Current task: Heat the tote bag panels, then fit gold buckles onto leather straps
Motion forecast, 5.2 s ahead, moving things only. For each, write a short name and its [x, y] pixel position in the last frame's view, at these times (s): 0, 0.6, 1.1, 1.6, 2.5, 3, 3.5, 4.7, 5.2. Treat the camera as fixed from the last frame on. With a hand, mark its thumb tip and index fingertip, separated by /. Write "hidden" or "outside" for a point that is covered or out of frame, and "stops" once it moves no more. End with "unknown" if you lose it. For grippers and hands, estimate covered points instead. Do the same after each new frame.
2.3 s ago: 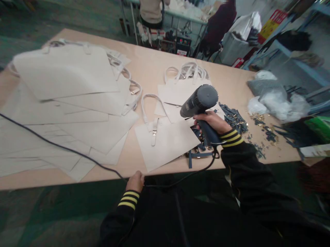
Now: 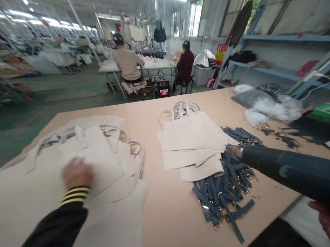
dark blue heat gun: hidden hidden [235, 205] [178, 217] [226, 176] outside outside [247, 169] [272, 171]
plain beige tote panel: [188, 135] [190, 136] [188, 213] [185, 236] [203, 228] [203, 228] [203, 228] [197, 211] [142, 217]

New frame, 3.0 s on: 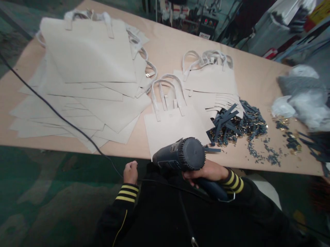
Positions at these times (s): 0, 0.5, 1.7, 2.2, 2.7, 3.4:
dark blue heat gun: [183, 156] [213, 154] [235, 90] [255, 91] [211, 75] [184, 85]
plain beige tote panel: [173, 129] [173, 129] [175, 125] [137, 108] [100, 92] [100, 92]
beige tote panel with buckle: hidden hidden hidden [173, 115] [173, 115] [169, 125]
left hand: [134, 162]/[136, 163] [147, 152]/[146, 151] [155, 114]/[157, 112] unknown
right hand: [185, 176]/[188, 180] [212, 174]/[210, 178] [224, 103]/[218, 106] [235, 101]/[226, 103] [199, 84]/[200, 89] [176, 97]/[177, 100]

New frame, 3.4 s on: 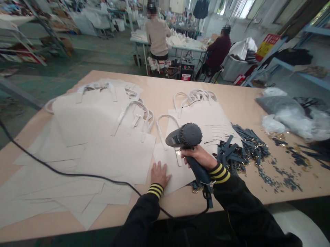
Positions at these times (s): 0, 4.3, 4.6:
dark blue heat gun: [186, 138] [208, 149] [186, 152]
beige tote panel with buckle: [175, 169] [97, 160] [97, 160]
plain beige tote panel: hidden [182, 173] [180, 180]
left hand: [169, 175]/[166, 165] [175, 190]/[174, 189] [178, 195]/[177, 193]
right hand: [181, 151]/[181, 152] [202, 168]/[197, 164] [183, 170]/[181, 166]

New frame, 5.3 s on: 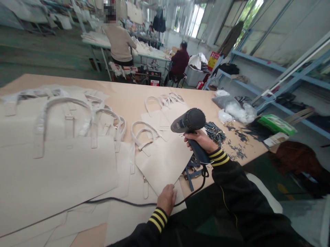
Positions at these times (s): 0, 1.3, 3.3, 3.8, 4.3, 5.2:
dark blue heat gun: [191, 123] [183, 122] [234, 141] [256, 150] [253, 147] [164, 131]
plain beige tote panel: [165, 161] [164, 158] hidden [62, 169] stops
beige tote panel with buckle: [140, 199] [140, 199] [140, 199] [167, 171] [175, 153] [156, 164]
left hand: [173, 191]/[173, 190] [145, 178]/[147, 178] unknown
right hand: [185, 134]/[185, 135] [181, 134]/[182, 135] [223, 156]/[215, 151] [266, 170]/[247, 162] [261, 170]/[241, 164] [160, 142]/[161, 144]

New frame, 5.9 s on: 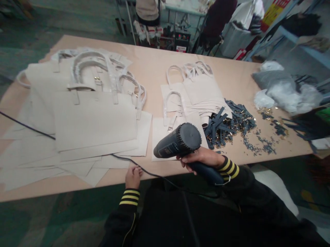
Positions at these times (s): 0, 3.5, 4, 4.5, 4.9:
dark blue heat gun: [180, 143] hidden hidden [289, 129] [184, 110]
plain beige tote panel: hidden hidden [169, 105] [182, 138] [172, 144]

